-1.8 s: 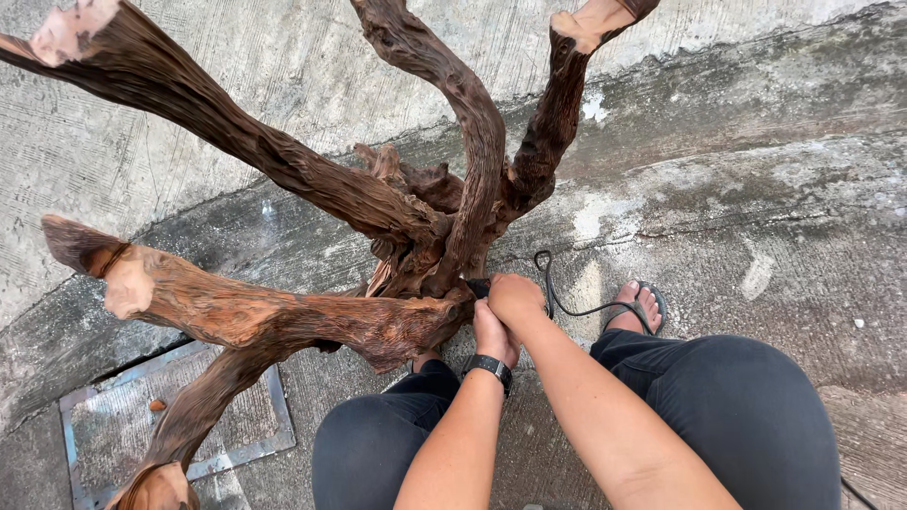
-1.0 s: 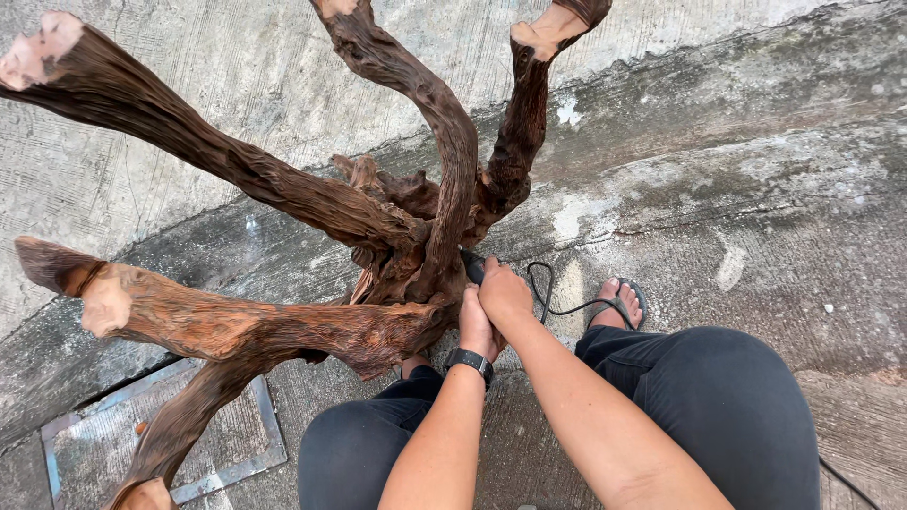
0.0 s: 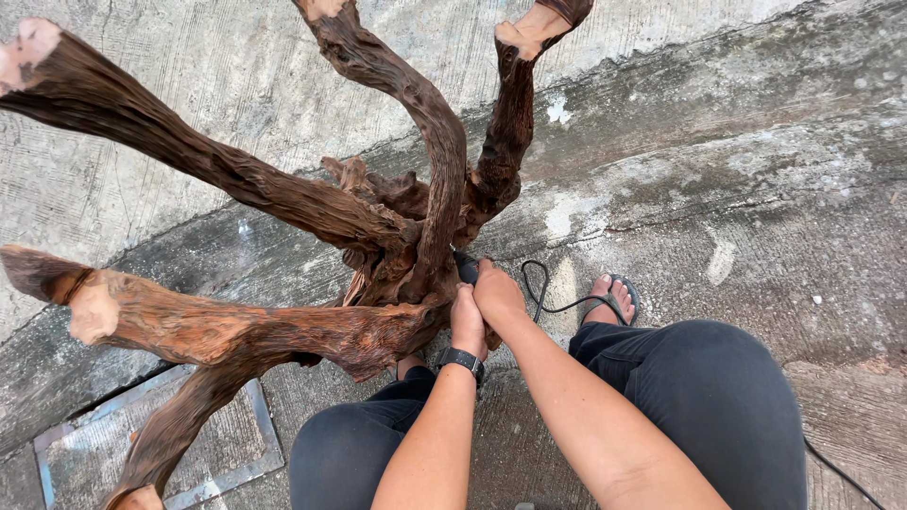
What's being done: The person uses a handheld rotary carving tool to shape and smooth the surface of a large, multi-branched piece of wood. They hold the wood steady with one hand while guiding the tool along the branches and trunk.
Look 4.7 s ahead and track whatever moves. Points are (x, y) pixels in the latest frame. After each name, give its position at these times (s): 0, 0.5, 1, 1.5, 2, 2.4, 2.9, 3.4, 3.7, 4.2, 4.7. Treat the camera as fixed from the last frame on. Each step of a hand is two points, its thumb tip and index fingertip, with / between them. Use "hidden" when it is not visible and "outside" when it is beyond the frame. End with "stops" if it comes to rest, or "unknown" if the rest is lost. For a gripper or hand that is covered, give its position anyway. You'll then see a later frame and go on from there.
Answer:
black corded rotary carving tool: (469, 269) (471, 264) (474, 267) (474, 268) (479, 275) (483, 265) (487, 269) (491, 259) (491, 258) (488, 256) (484, 274)
left hand: (484, 281)/(476, 278) (483, 274)/(472, 270) (482, 280)/(476, 277) (473, 281)/(491, 284) (477, 283)/(493, 290) (480, 276)/(494, 283) (480, 276)/(498, 287) (482, 269)/(501, 282) (481, 267)/(500, 280) (479, 267)/(497, 278) (484, 284)/(492, 288)
right hand: (473, 282)/(486, 274) (476, 277)/(488, 269) (477, 280)/(489, 273) (479, 285)/(490, 277) (481, 285)/(491, 278) (482, 282)/(493, 273) (487, 284)/(498, 273) (487, 279)/(501, 266) (487, 276)/(502, 263) (484, 272)/(500, 259) (490, 287)/(500, 277)

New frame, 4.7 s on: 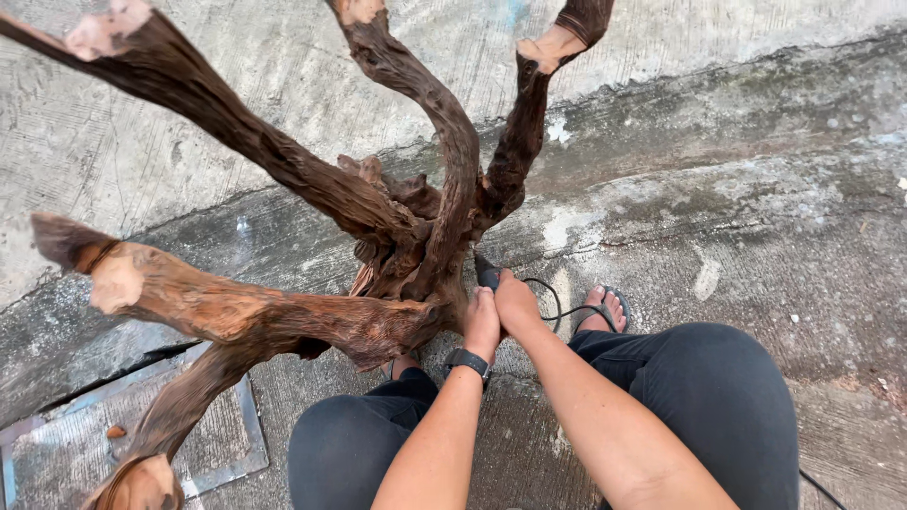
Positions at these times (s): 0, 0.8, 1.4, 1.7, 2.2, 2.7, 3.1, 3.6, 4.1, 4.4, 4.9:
black corded rotary carving tool: (488, 275) (487, 290) (480, 298) (480, 298) (480, 297) (480, 296) (479, 296) (482, 296) (474, 291) (469, 289) (459, 288)
left hand: (490, 283)/(495, 288) (504, 344)/(478, 313) (511, 342)/(476, 307) (513, 341)/(475, 308) (516, 341)/(477, 307) (518, 342)/(477, 308) (514, 341)/(476, 307) (515, 340)/(478, 308) (515, 340)/(470, 303) (517, 336)/(466, 301) (513, 334)/(457, 301)
right hand: (492, 288)/(502, 280) (489, 307)/(488, 281) (488, 308)/(481, 287) (486, 310)/(480, 286) (490, 307)/(482, 283) (488, 309)/(482, 285) (486, 309)/(482, 287) (490, 310)/(483, 286) (484, 305)/(472, 283) (481, 301)/(466, 277) (465, 300)/(458, 275)

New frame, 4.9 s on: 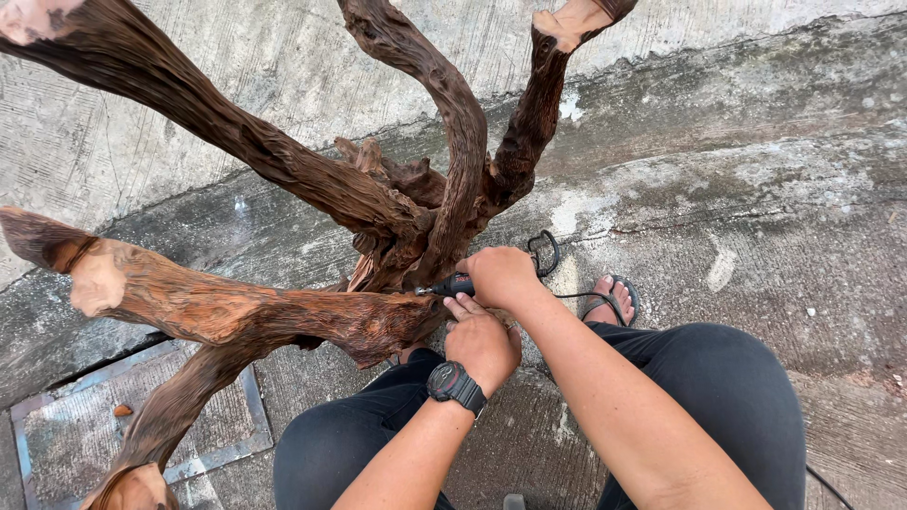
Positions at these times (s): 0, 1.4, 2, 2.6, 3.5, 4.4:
black corded rotary carving tool: (462, 285) (474, 288) (488, 279) (479, 280) (469, 290) (495, 271)
left hand: (518, 334)/(459, 299) (515, 337)/(463, 302) (525, 330)/(475, 292) (508, 324)/(465, 289) (488, 338)/(456, 303) (499, 327)/(480, 286)
right hand: (468, 298)/(460, 271) (480, 307)/(476, 275) (488, 297)/(488, 266) (469, 299)/(480, 267) (471, 312)/(477, 288) (495, 293)/(509, 269)

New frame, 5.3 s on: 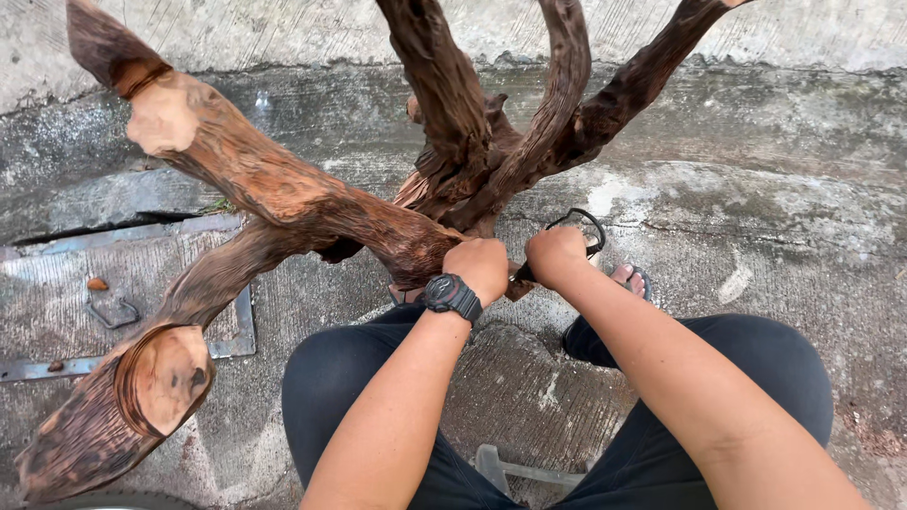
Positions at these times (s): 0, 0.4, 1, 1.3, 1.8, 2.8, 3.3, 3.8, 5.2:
black corded rotary carving tool: (530, 268) (532, 264) (539, 262) (564, 263) (596, 259) (615, 247) (612, 232) (592, 222) (550, 249)
left hand: (496, 261)/(488, 277) (501, 261)/(496, 275) (508, 251)/(506, 243) (513, 246)/(512, 229) (592, 289)/(606, 246) (603, 294)/(614, 263) (580, 257)/(597, 223) (554, 252)/(548, 239) (547, 253)/(532, 250)
right hand: (544, 256)/(546, 259) (544, 250)/(546, 256) (540, 253)/(543, 255) (562, 257)/(567, 262) (619, 276)/(615, 251) (597, 271)/(615, 235) (582, 253)/(608, 209) (563, 236)/(582, 215) (522, 270)/(533, 243)

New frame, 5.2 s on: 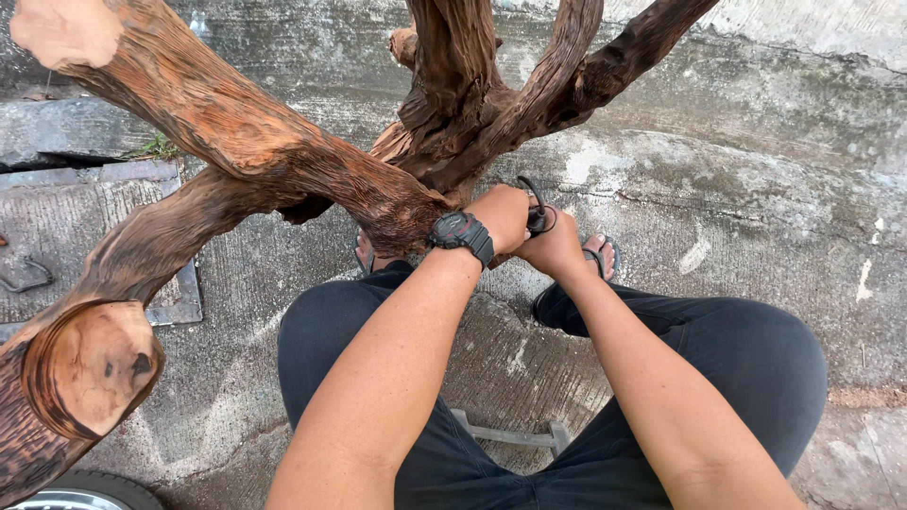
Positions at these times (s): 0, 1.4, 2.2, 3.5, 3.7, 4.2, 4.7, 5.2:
black corded rotary carving tool: (534, 220) (533, 211) (535, 210) (535, 238) (536, 238) (538, 236) stops
left hand: (532, 224)/(516, 219) (532, 217)/(522, 202) (535, 216)/(523, 206) (537, 261)/(526, 226) (536, 259)/(524, 226) stops
right hand: (505, 240)/(516, 212) (503, 232)/(516, 209) (507, 232)/(518, 210) (507, 260)/(526, 239) (506, 262)/(525, 241) (506, 257)/(525, 234) stops

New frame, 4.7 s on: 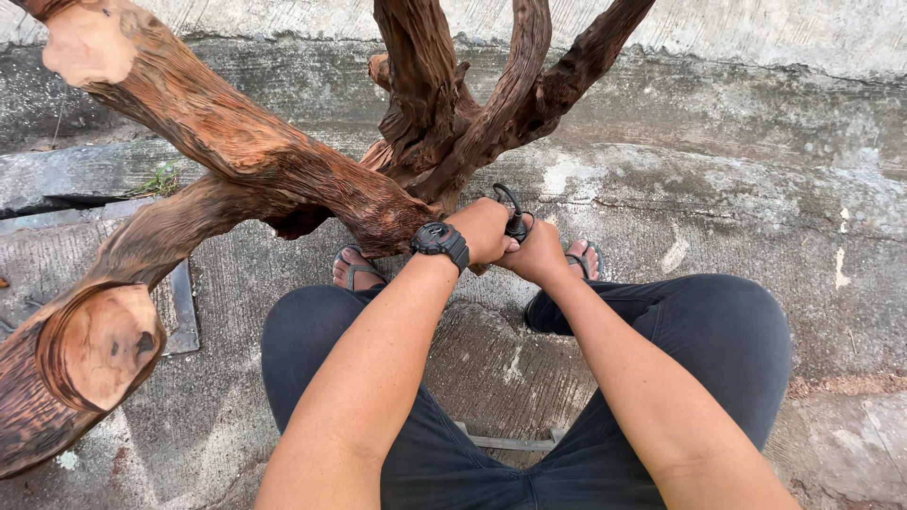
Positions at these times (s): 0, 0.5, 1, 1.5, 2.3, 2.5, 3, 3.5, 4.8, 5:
black corded rotary carving tool: (516, 228) (516, 226) (515, 227) (514, 225) (513, 225) (515, 223) (522, 214) (524, 217) (495, 212) (494, 213)
left hand: (516, 244)/(503, 221) (514, 242)/(503, 218) (514, 239)/(501, 217) (513, 243)/(500, 224) (513, 233)/(498, 225) (513, 235)/(498, 225) (521, 223)/(513, 198) (522, 224)/(515, 201) (493, 223)/(483, 203) (492, 222)/(482, 204)
right hand: (493, 253)/(508, 232) (493, 251)/(505, 232) (495, 252)/(507, 232) (491, 252)/(503, 233) (491, 247)/(505, 234) (493, 250)/(505, 233) (506, 237)/(512, 222) (505, 236)/(510, 221) (482, 226)/(482, 215) (479, 224)/(481, 214)

